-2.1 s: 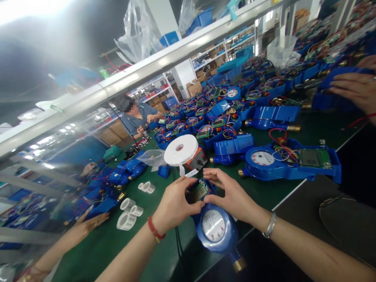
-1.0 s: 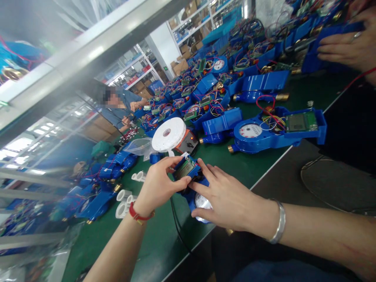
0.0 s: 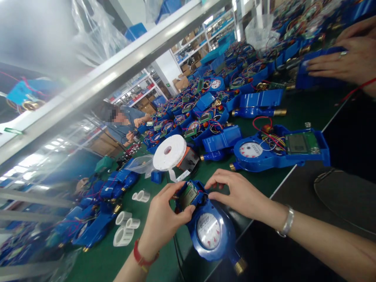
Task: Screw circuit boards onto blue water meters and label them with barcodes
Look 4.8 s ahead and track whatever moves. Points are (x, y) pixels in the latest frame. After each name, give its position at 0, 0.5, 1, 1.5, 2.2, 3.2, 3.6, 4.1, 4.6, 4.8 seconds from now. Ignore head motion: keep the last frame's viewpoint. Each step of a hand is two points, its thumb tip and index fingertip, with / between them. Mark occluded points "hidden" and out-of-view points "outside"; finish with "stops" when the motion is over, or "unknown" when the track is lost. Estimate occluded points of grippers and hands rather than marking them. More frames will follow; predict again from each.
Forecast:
blue water meter: (206, 223) (207, 223) (208, 222) (208, 223) (207, 223) (208, 224) (202, 224) (200, 218) (200, 219) (203, 223)
left hand: (189, 205)/(188, 184) (189, 203)/(187, 183) (191, 203)/(186, 183) (191, 202)/(186, 184) (194, 203)/(189, 183) (200, 208)/(191, 187) (179, 218)/(182, 215) (190, 230)/(192, 222) (201, 232)/(194, 216) (198, 230)/(192, 215)
right hand: (210, 193)/(208, 192) (198, 197)/(191, 182) (211, 185)/(209, 185) (204, 212)/(203, 205) unknown

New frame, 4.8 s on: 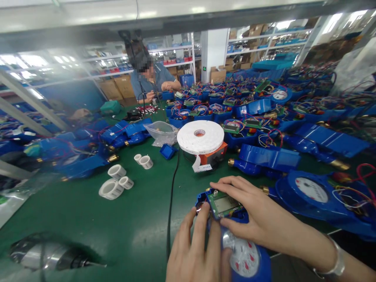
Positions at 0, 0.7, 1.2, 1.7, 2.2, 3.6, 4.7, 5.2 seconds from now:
blue water meter: (236, 240) (236, 244) (236, 240) (234, 239) (237, 240) (236, 252) (231, 228) (230, 230)
left hand: (223, 243)/(217, 219) (202, 230)/(219, 224) (210, 241)/(221, 220) (205, 211)/(208, 211) (210, 209)/(214, 215) (215, 224)/(220, 199) unknown
right hand: (226, 218)/(210, 186) (228, 212)/(213, 190) (228, 212)/(212, 188) (228, 213)/(211, 187) (229, 215)/(212, 189) (220, 225)/(207, 195) (232, 217)/(218, 190) (230, 218)/(215, 190)

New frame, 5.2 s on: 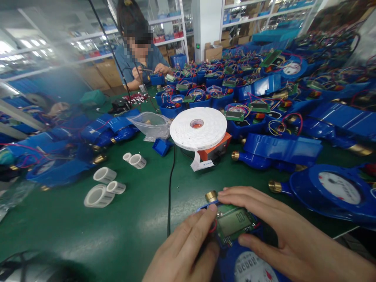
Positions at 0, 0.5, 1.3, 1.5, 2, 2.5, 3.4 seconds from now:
blue water meter: (244, 255) (247, 258) (250, 258) (249, 259) (249, 266) (248, 263) (247, 255)
right hand: (242, 233)/(221, 199) (240, 238)/(220, 201) (249, 237)/(242, 237) (247, 238)/(239, 243) (254, 235)/(243, 235) (252, 234)/(239, 241) (265, 223)/(261, 230)

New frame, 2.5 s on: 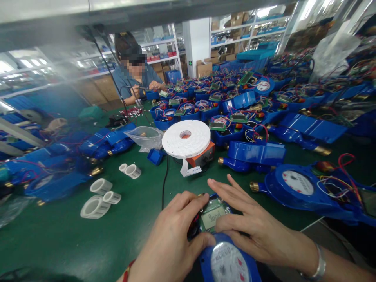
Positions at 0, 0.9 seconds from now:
left hand: (212, 234)/(213, 199) (204, 230)/(211, 200)
right hand: (228, 226)/(217, 233) (239, 216)/(235, 221)

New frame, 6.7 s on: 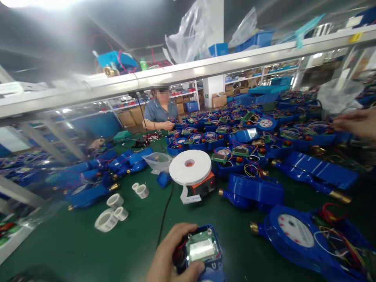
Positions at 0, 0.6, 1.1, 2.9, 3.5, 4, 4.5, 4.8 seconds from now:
blue water meter: (204, 262) outside outside outside (197, 269) (197, 258) (198, 267) (199, 265)
green circuit board with LCD: (201, 248) (195, 256) (194, 252) (200, 251) (201, 250) (200, 249) stops
black and silver electric screwdriver: hidden outside outside outside (132, 175) (146, 176) (147, 176) (149, 177)
left hand: (200, 261)/(199, 228) (196, 273)/(194, 235) (197, 274)/(192, 235) outside (151, 171)/(141, 164) (162, 175)/(155, 170) (164, 174)/(155, 169) (166, 177)/(157, 171)

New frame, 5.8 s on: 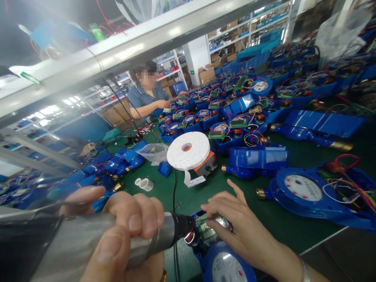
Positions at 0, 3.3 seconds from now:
blue water meter: (219, 252) (214, 235)
right hand: (209, 219)/(209, 223) (205, 243)/(198, 214)

